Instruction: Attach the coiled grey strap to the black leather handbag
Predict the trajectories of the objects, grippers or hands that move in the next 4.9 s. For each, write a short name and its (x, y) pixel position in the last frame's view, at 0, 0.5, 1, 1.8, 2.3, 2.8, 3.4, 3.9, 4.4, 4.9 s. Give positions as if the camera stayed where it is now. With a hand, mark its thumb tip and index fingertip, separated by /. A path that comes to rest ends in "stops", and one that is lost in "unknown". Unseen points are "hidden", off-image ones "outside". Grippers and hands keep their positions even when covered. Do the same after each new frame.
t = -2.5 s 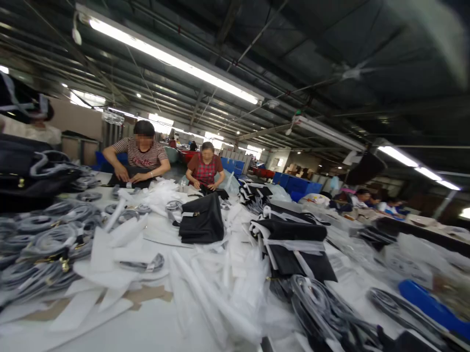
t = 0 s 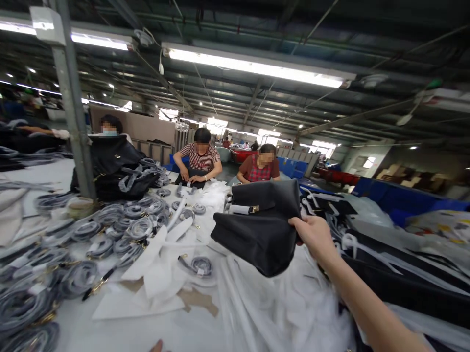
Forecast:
black leather handbag with coiled grey strap: (261, 227) outside hidden hidden hidden hidden hidden hidden hidden hidden

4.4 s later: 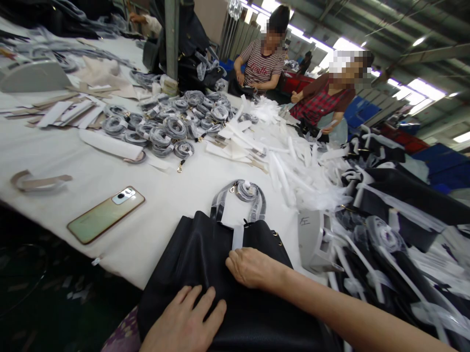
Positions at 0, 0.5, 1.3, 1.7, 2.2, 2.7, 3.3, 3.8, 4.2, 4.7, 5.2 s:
black leather handbag with coiled grey strap: (223, 284) (230, 285) (242, 303) (240, 310) (247, 312) (245, 303) (242, 308) (242, 303) (245, 301) (245, 299) (249, 300)
left hand: (210, 328)/(224, 302) (220, 343)/(225, 302) (236, 272)/(233, 274) (253, 283)/(252, 285) (241, 271)/(239, 273) (235, 273)/(235, 270) (236, 274)/(231, 281) (235, 273)/(230, 277) (234, 265)/(232, 273) (238, 263)/(236, 269) (243, 273)/(249, 268)
right hand: (230, 263)/(233, 266) (257, 249)/(253, 252) (293, 308)/(290, 285) (297, 312)/(293, 289) (303, 315)/(303, 288) (302, 308)/(299, 286) (302, 310)/(299, 287) (296, 308)/(300, 283) (297, 306)/(303, 282) (301, 305)/(305, 280) (299, 303)/(301, 281)

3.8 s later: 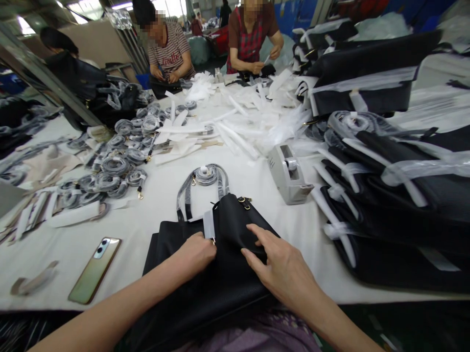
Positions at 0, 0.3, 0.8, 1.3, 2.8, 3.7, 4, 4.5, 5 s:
left hand: (210, 250)/(208, 256) (203, 245)/(205, 252) (206, 240)/(207, 247) (206, 247)/(214, 239) (213, 245)/(211, 250) (211, 248)/(210, 253) (214, 247)/(211, 253) (209, 241)/(208, 246) (208, 232)/(207, 237)

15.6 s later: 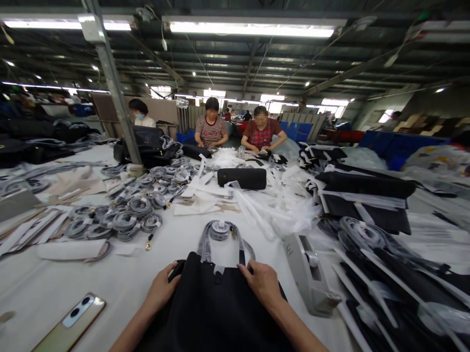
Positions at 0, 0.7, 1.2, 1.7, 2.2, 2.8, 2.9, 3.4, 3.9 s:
black leather handbag with coiled grey strap: (217, 311) (224, 330) (218, 326) (207, 306) (197, 297) (226, 309) (226, 327) outside outside
left hand: (181, 271)/(181, 262) (179, 280)/(178, 270) (180, 282)/(176, 263) (169, 328)/(165, 295) (173, 338)/(168, 275) (188, 292)/(185, 261) (188, 289)/(182, 260) (193, 278)/(188, 252) (289, 299)/(281, 275)
right hand: (244, 263)/(251, 273) (267, 260)/(275, 277) (251, 259)/(249, 253) (189, 266)/(202, 266) (190, 234)/(198, 244) (253, 250)/(254, 246) (294, 267)/(293, 268) (298, 316)/(297, 326) outside

